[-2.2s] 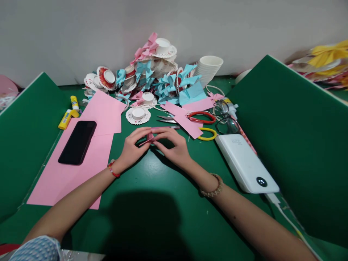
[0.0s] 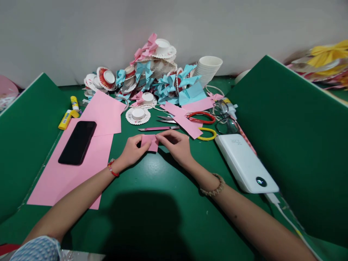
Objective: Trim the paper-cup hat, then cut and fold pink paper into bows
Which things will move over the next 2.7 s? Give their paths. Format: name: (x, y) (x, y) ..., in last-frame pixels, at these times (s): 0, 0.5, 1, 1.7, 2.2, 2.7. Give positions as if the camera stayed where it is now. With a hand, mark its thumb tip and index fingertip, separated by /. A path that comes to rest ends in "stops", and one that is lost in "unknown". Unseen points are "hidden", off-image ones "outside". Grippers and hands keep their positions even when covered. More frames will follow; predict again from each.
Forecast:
small folded pink paper square: (150, 143) (152, 144) (150, 144) (153, 136) (150, 135) (150, 136)
left hand: (151, 141)/(148, 146) (134, 131)/(128, 124) unknown
right hand: (156, 137)/(158, 139) (154, 139)/(163, 135) (154, 139)/(159, 137) (159, 133)/(159, 129) (159, 132)/(159, 131) (173, 142)/(172, 142)

